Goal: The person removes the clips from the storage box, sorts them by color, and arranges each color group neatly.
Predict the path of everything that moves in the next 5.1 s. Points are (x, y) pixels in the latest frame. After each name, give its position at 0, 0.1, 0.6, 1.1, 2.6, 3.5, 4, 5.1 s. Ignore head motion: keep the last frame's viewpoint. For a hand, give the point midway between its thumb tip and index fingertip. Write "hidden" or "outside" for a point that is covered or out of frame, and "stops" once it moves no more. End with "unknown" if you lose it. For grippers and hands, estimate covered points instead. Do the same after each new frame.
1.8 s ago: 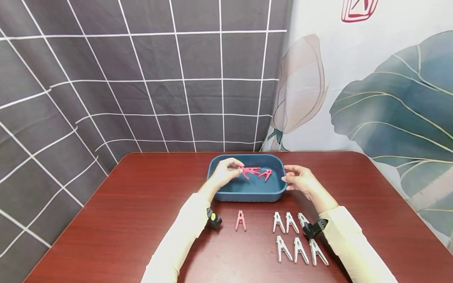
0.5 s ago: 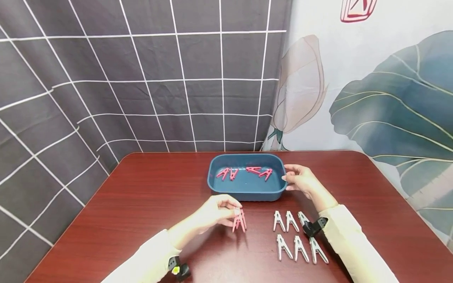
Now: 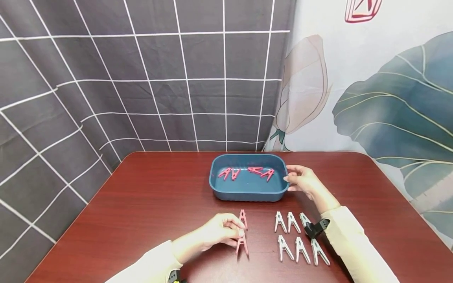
left hand: (247, 234) (247, 236) (248, 239) (241, 228) (237, 166) (239, 174) (240, 174) (241, 167)

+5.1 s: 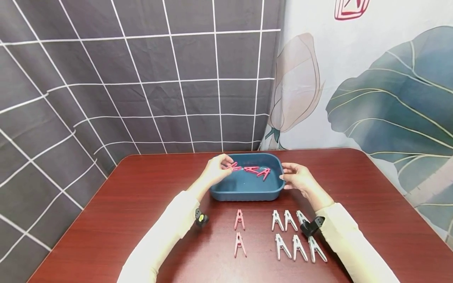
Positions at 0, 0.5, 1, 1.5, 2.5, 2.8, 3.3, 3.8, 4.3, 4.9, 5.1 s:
pink clothespin: (234, 167) (240, 179) (244, 202) (239, 221) (222, 242) stops
left hand: (236, 167) (242, 180) (245, 201) (240, 218) (226, 237) (226, 237) (225, 231) (225, 201) (232, 177) (229, 171) (228, 171)

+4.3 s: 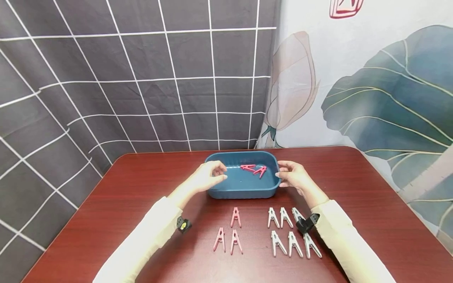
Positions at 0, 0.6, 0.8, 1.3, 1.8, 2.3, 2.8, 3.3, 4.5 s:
pink clothespin: (219, 170) (221, 169) (222, 168) (223, 168) (225, 167) (224, 161) (225, 166) (219, 180) (212, 211)
left hand: (228, 176) (225, 169) (225, 169) (224, 169) (226, 172) (226, 165) (229, 167) (222, 181) (217, 212)

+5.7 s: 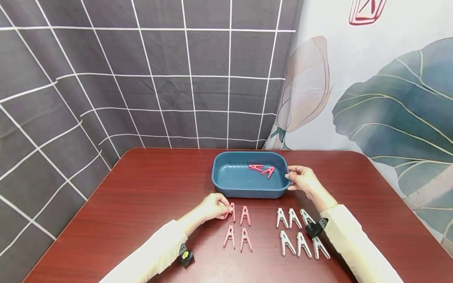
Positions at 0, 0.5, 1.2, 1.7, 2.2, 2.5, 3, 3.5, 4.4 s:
left hand: (233, 210) (230, 199) (252, 172) (264, 168) (270, 167) (276, 170) (277, 178) (275, 179) (273, 171)

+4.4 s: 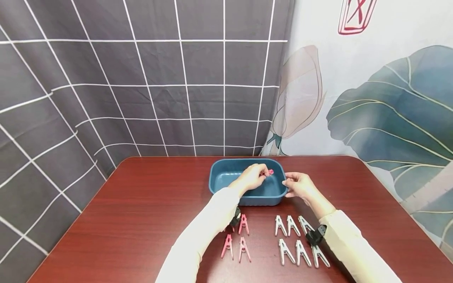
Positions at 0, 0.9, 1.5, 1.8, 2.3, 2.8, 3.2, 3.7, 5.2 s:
pink clothespin: (270, 172) (255, 166) (241, 170) (232, 183) (216, 202) (211, 233) (209, 240) (209, 242) (211, 244)
left hand: (270, 176) (257, 169) (244, 175) (237, 184) (222, 201) (215, 231) (215, 238) (211, 235) (250, 169)

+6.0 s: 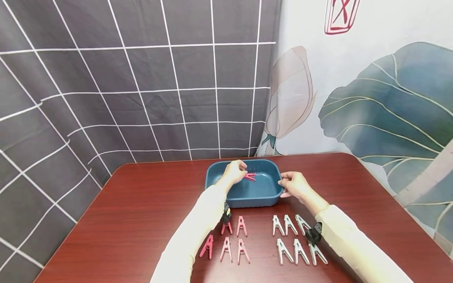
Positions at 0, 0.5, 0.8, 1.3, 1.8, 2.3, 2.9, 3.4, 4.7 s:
pink clothespin: (250, 177) (249, 176) (250, 177) (250, 177) (249, 175) (245, 166) (241, 163) (225, 161) (201, 208)
left hand: (250, 170) (250, 174) (251, 177) (250, 180) (249, 179) (247, 169) (242, 162) (224, 158) (205, 202)

